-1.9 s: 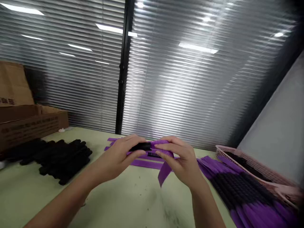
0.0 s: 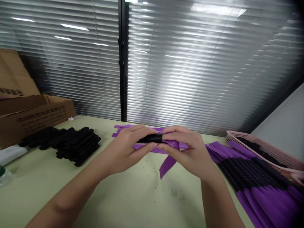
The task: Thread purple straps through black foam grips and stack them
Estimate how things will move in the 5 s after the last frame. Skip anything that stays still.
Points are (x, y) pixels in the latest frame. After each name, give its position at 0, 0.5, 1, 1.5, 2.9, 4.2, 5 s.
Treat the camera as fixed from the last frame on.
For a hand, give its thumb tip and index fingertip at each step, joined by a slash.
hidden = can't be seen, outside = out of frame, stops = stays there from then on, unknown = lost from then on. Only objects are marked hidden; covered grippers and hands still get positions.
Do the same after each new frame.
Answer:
black foam grip: (150, 139) (150, 140) (146, 139) (146, 137) (144, 140) stops
purple strap: (171, 146) (173, 147) (178, 146) (168, 150) (160, 141) (161, 141) (162, 140)
left hand: (156, 145)/(163, 135) (155, 147)/(165, 132) (156, 144)/(162, 132) (154, 140)/(154, 131) (158, 146)/(151, 127) (164, 151)/(160, 134) (161, 149)/(156, 130)
right hand: (161, 146)/(159, 142) (161, 147)/(161, 143) (169, 148)/(162, 137) (166, 143)/(174, 143) (160, 151)/(187, 150) (165, 158)/(196, 154) (163, 157)/(198, 154)

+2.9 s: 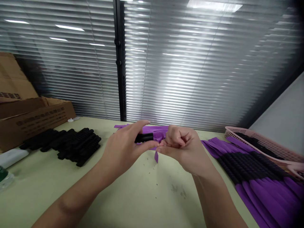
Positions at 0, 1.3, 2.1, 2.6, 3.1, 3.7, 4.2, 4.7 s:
left hand: (157, 143)/(150, 124) (163, 147)/(159, 131) (160, 145)/(154, 127) (158, 144)/(151, 120) (159, 143)/(152, 119) (162, 146)/(154, 121) stops
right hand: (159, 147)/(185, 145) (164, 153)/(193, 148) (162, 152)/(195, 148) (162, 149)/(195, 150) (163, 148)/(193, 151) (165, 152)/(198, 151) (164, 156)/(199, 151) (165, 152)/(200, 149)

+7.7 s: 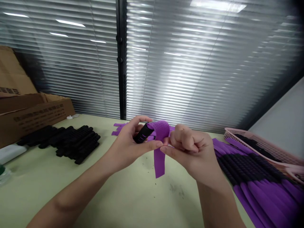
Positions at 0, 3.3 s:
right hand: (166, 149)/(199, 153) (146, 161)/(141, 172)

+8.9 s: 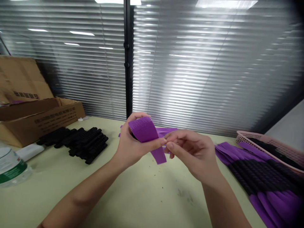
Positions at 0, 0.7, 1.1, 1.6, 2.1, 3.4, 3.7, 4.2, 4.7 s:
black foam grip: (131, 132) (135, 140) (139, 145) (141, 148) (136, 137) (132, 135) (134, 140) (130, 131) (128, 128)
purple strap: (144, 130) (147, 148) (153, 155) (156, 156) (146, 144) (141, 143) (144, 147) (138, 139) (136, 137)
left hand: (167, 142)/(151, 119) (163, 144)/(149, 121) (159, 142)/(150, 122) (151, 137)/(152, 125) (162, 141)/(150, 119) (161, 141)/(146, 118) (161, 141)/(146, 119) (164, 142)/(144, 118) (164, 141)/(145, 118)
right hand: (169, 145)/(167, 143) (170, 148)/(170, 150) (168, 146)/(168, 147) (166, 143)/(167, 145) (166, 144)/(165, 146) (167, 143)/(164, 144) (166, 142)/(163, 144) (168, 143)/(166, 147) (168, 144)/(167, 147)

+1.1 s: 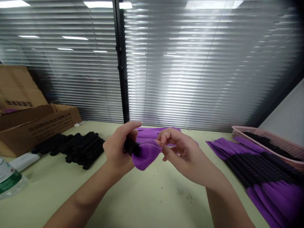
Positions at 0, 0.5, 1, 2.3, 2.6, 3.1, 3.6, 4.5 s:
black foam grip: (132, 147) (134, 149) (129, 139) (125, 138) (127, 142) (123, 133) (120, 131) (129, 142)
purple strap: (145, 156) (149, 157) (139, 145) (134, 145) (137, 149) (132, 140) (129, 139) (139, 147)
left hand: (152, 142)/(142, 123) (145, 138)/(144, 126) (156, 141)/(142, 121) (154, 141)/(137, 120) (154, 141)/(137, 121) (157, 143)/(136, 120) (157, 142)/(137, 120) (156, 143)/(139, 121)

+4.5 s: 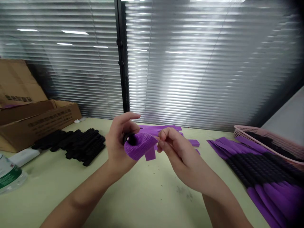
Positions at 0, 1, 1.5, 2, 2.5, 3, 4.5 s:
black foam grip: (130, 139) (126, 128) hidden hidden hidden (141, 152) (143, 124)
purple strap: (140, 146) (135, 135) (135, 128) (136, 127) (137, 128) (136, 124) (157, 118)
left hand: (159, 141)/(141, 118) (159, 138)/(140, 117) (162, 134)/(146, 120) (161, 134)/(146, 120) (162, 136)/(147, 120) (155, 130)/(147, 122) (149, 128)/(153, 120)
right hand: (162, 141)/(160, 145) (162, 140)/(161, 146) (164, 138)/(161, 142) (163, 137)/(161, 142) (165, 137)/(162, 144) (179, 151)/(184, 178) (162, 136)/(171, 109)

